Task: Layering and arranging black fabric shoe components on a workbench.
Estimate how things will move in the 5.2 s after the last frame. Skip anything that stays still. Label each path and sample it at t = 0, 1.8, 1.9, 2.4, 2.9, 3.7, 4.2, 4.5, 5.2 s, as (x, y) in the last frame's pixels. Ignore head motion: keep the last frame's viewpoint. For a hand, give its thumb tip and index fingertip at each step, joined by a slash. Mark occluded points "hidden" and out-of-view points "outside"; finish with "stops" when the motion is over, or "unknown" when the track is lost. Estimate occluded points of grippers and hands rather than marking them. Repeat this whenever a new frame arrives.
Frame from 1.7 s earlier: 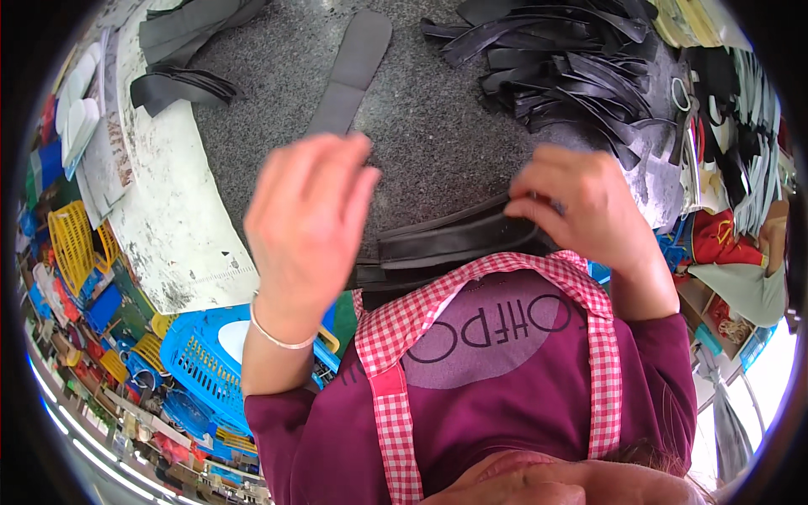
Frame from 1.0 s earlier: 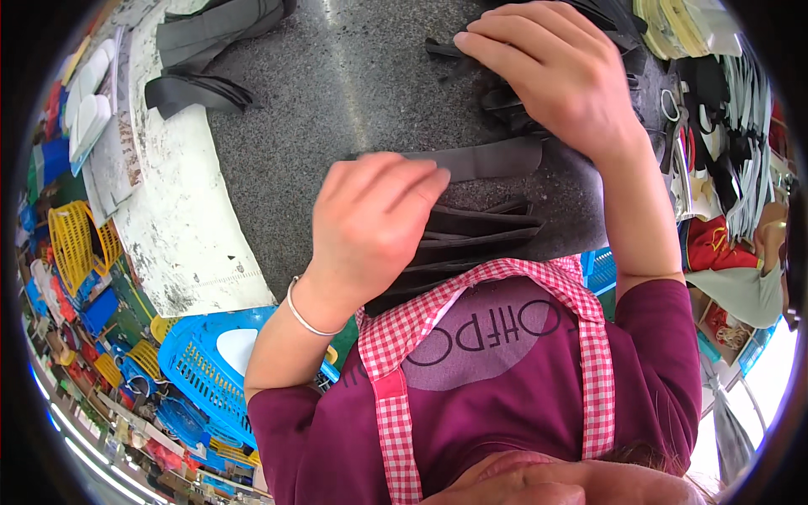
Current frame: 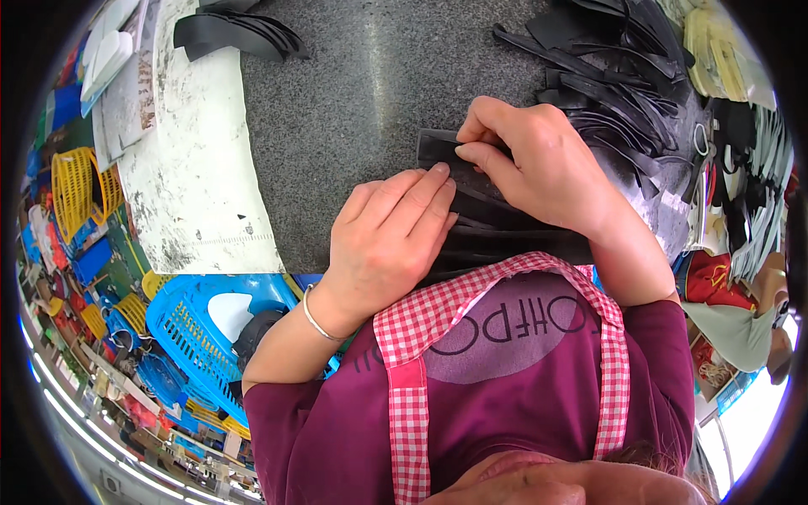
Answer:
stack of grey fabric strips: (235, 34) (304, 66) (380, 59) (423, 111) (437, 73) (412, 78) (417, 86) stops
fanned stack of grey fabric strips: outside outside outside (241, 9) stops
grey rounded fabric strip: (439, 135) (491, 221) (500, 220) stops
narrow black fabric strip: (444, 150) (491, 234) (500, 233) stops
grey rounded fabric strip: hidden hidden hidden hidden hidden outside (531, 156) (548, 171) (548, 171)
narrow black fabric strip: hidden hidden hidden hidden hidden hidden (530, 47) (548, 146) (444, 159)
left hand: (436, 217)/(449, 183) (244, 68)/(292, 19) (313, 72)/(359, 20) (329, 137)/(340, 38) (400, 105)/(414, 79) (245, 7)/(248, 5) (495, 177)/(502, 150) (474, 126)/(510, 176) (436, 225)/(443, 196)
right hand: (470, 148)/(475, 139) (542, 220)/(539, 206) (542, 201)/(537, 168) (495, 126)/(486, 85) (496, 125)/(485, 103) (450, 147)/(432, 117) (541, 50)/(539, 28) (542, 142)/(530, 101) (467, 156)/(479, 147)

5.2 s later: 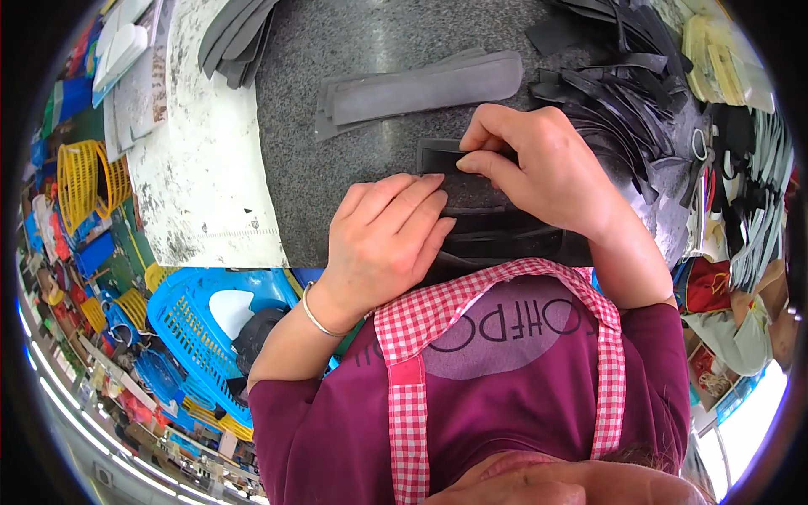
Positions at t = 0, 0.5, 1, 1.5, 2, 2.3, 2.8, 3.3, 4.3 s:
stack of grey fabric strips: (419, 91) (419, 91) (419, 91) (419, 91) (444, 68) (414, 86) (416, 94) stops
grey rounded fabric strip: (439, 144) (440, 143) (504, 144) (499, 204) (470, 182) stops
narrow black fabric strip: (444, 159) (440, 155) (509, 156) (500, 215) (469, 194) stops
grey rounded fabric strip: hidden hidden hidden hidden (445, 66) (245, 10) (509, 162) (504, 161) (456, 134)
narrow black fabric strip: hidden hidden hidden hidden hidden hidden (647, 121) (681, 100) (459, 140)
left hand: (436, 224)/(443, 196) (438, 224)/(450, 192) (444, 188)/(477, 150) (432, 241)/(464, 215) (402, 88)/(405, 74) (225, 52)/(216, 43) (470, 192)/(491, 179) (442, 200)/(461, 176) (430, 194)/(455, 171)
right hand: (467, 157)/(478, 149) (458, 151)/(474, 141) (555, 161)/(572, 150) (538, 210)/(554, 201) (465, 153)/(450, 117) (465, 150)/(446, 116) (629, 110)/(627, 91) (666, 107)/(672, 97) (477, 146)/(498, 129)

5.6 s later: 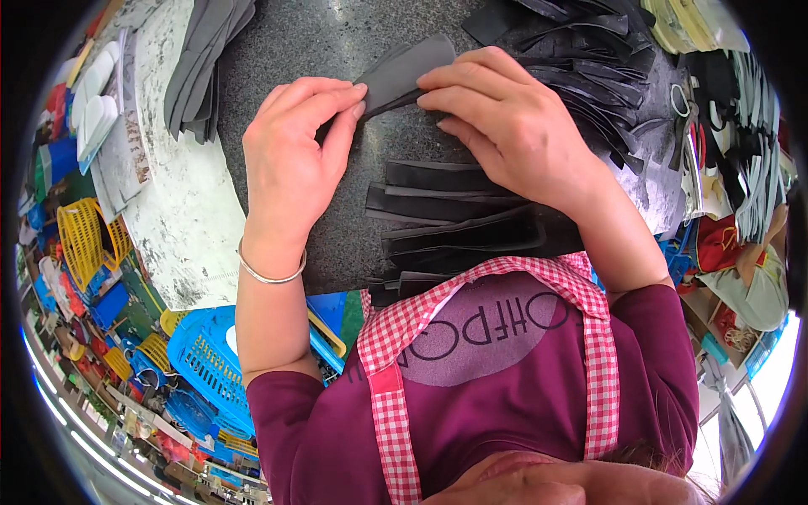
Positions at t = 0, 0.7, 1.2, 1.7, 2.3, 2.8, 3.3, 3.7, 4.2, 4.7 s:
stack of grey fabric strips: (385, 86) (355, 104) (353, 125) stops
bundle of layered black and grey strips: (454, 246) (454, 246) (454, 246) (454, 246) (454, 246) (454, 246) (454, 246) (479, 213) (475, 221) (400, 210)
grey rounded fabric strip: (394, 76) (237, 83) (485, 142) (408, 136) (396, 136) (464, 133) (489, 128) (490, 151) hidden hidden
narrow black fabric strip: hidden hidden (581, 81) (415, 150) (399, 148) (473, 149) (484, 141) (487, 161) hidden hidden
left hand: (360, 113)/(357, 88) (204, 74)/(200, 65) (441, 168)/(453, 151) (425, 214)/(432, 182) (429, 213)/(433, 180) (406, 187)/(445, 138) (463, 195)/(469, 112) (420, 269)/(458, 165) (415, 238)/(447, 172) (366, 242)/(368, 203)
right hand: (448, 122)/(432, 105) (435, 141)/(409, 111) (588, 83)/(580, 62) (438, 143)/(447, 133) (420, 142)/(432, 130) (528, 144)/(546, 128) (516, 129)/(535, 119) (548, 153)/(571, 147) (490, 241)/(486, 191) (525, 205)/(537, 166)

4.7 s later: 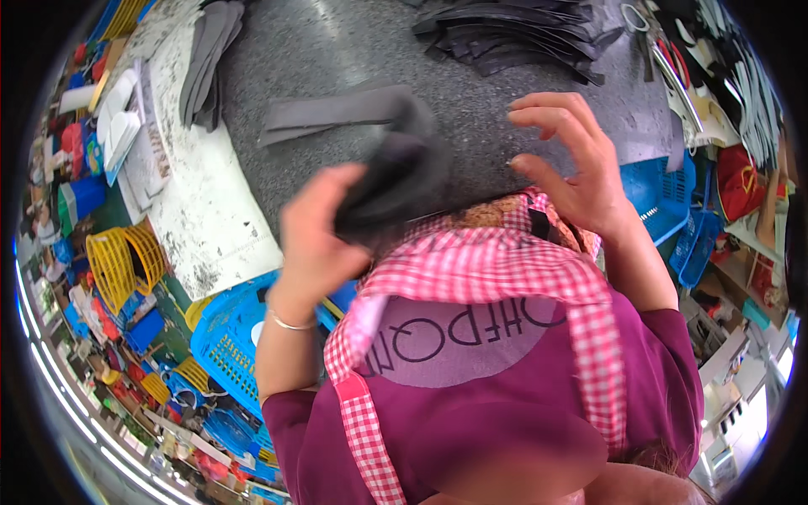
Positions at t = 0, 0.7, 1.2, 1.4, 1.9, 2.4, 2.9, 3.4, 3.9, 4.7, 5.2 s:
stack of grey fabric strips: (331, 114) (331, 114) (375, 74) (368, 93) (353, 96) (377, 109) (377, 109) (377, 109) (377, 109) (369, 94) (354, 91)
bundle of layered black and grey strips: (389, 179) (197, 208) stops
grey rounded fabric strip: hidden hidden (376, 72) (371, 89) (169, 39) (503, 159) (432, 156) (428, 153) (489, 153) (426, 213) (426, 213)
narrow black fabric strip: hidden hidden hidden hidden hidden (523, 88) (433, 173) (429, 163) (496, 164) (427, 223) (427, 223)
grey rounded fabric strip: hidden hidden hidden hidden hidden hidden hidden hidden hidden (381, 87) (142, 93)
left hand: (365, 220)/(362, 180) (288, 158)/(279, 120) (331, 105)/(330, 91) (337, 118)/(334, 105) (178, 99)/(181, 98) (439, 182)/(462, 166) (439, 222)/(450, 196) (442, 217)/(455, 198) (433, 188)/(467, 161) (347, 130)/(346, 111) (154, 130)/(141, 126)
right hand: (516, 163)/(515, 118) (476, 126)/(458, 87) (395, 145)/(365, 119) (390, 159)/(364, 135) (381, 159)/(363, 133) (545, 104)/(538, 86) (457, 173)/(460, 161) (445, 168)/(459, 151) (551, 171)/(566, 162) (432, 159)/(433, 132) (388, 166)/(361, 130)

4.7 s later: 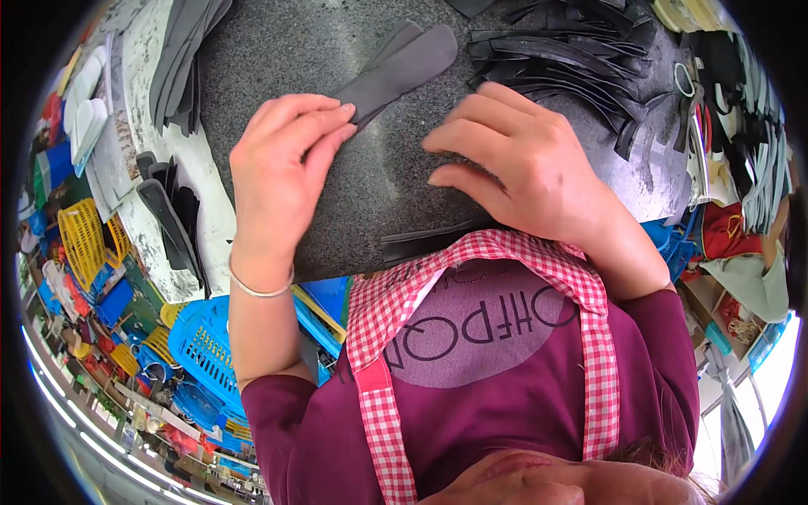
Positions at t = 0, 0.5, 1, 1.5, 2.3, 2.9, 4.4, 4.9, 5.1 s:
stack of grey fabric strips: (372, 88) (356, 85) (368, 91) stops
grey rounded fabric strip: (385, 80) (105, 84) (481, 163) (415, 157) (415, 157) (415, 157) (415, 157) (417, 161) (449, 156)
narrow black fabric strip: hidden hidden (627, 120) (511, 182) (430, 172) (426, 170) (423, 172) (422, 167) (450, 174)
left hand: (343, 128)/(345, 107) (119, 135)/(104, 129) (436, 190)/(462, 183) (486, 180)/(494, 220) (410, 221)/(425, 188) (404, 205)/(408, 179) (380, 194)/(372, 185) (410, 211)/(423, 187) (403, 211)/(428, 184)
right hand: (440, 176)/(446, 149) (386, 173)/(361, 133) (635, 139)/(636, 122) (528, 181)/(523, 161) (443, 165)/(455, 157) (439, 161)/(449, 153) (440, 165)/(453, 157) (438, 166)/(451, 154) (485, 162)/(500, 145)

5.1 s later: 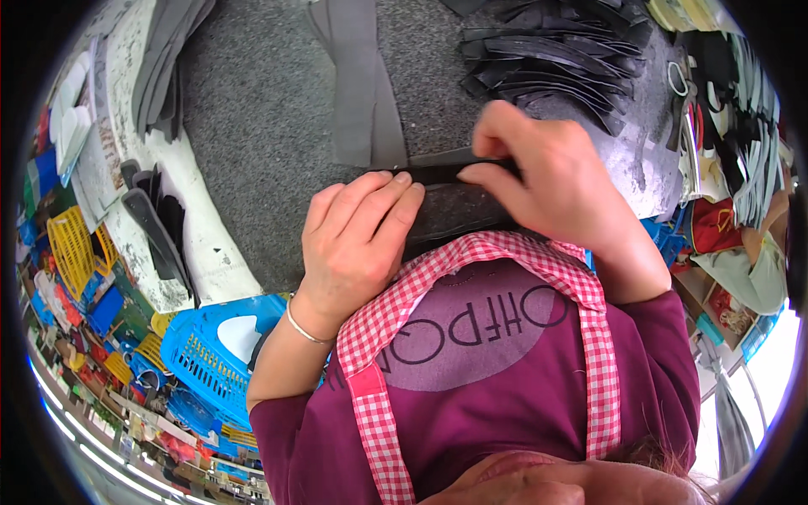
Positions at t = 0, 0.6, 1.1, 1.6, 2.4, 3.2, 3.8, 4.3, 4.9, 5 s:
stack of grey fabric strips: (360, 82) (360, 82) (347, 38) (317, 94) (343, 85) (343, 85) (343, 85) (321, 53) (292, 59) (278, 138)
grey rounded fabric strip: (439, 159) (467, 155) (436, 224) (477, 203) (477, 203) (477, 203) (477, 203) hidden hidden hidden
narrow black fabric strip: (439, 175) (464, 172) (435, 237) (478, 215) (478, 215) (478, 215) (478, 215) hidden hidden hidden
grey rounded fabric strip: hidden hidden hidden (330, 23) (486, 147) (423, 138) (487, 141) (421, 201) (424, 211) (424, 211)
narrow black fabric strip: hidden hidden hidden hidden (593, 30) (424, 148) (497, 152) (424, 213) (426, 223) (426, 223)
grey rounded fabric strip: hidden hidden hidden hidden (343, 82) (343, 82) (343, 82) (321, 50) (299, 48) (291, 50)
left hand: (392, 216)/(418, 188) (396, 204)/(429, 173) (369, 112)/(345, 76) (255, 80)/(258, 61) (419, 206)/(447, 177) (433, 208)/(448, 183) (425, 175)/(469, 154) (330, 118)/(341, 84) (271, 99)/(279, 84) (256, 99)/(262, 92)
right hand: (476, 165)/(492, 147) (528, 155)/(545, 142) (501, 226)/(524, 208) (368, 154)/(334, 110) (614, 45)/(610, 16) (450, 149)/(465, 139) (548, 154)/(564, 139) (498, 175)/(462, 159) (342, 152)/(300, 125) (332, 148)/(296, 121)

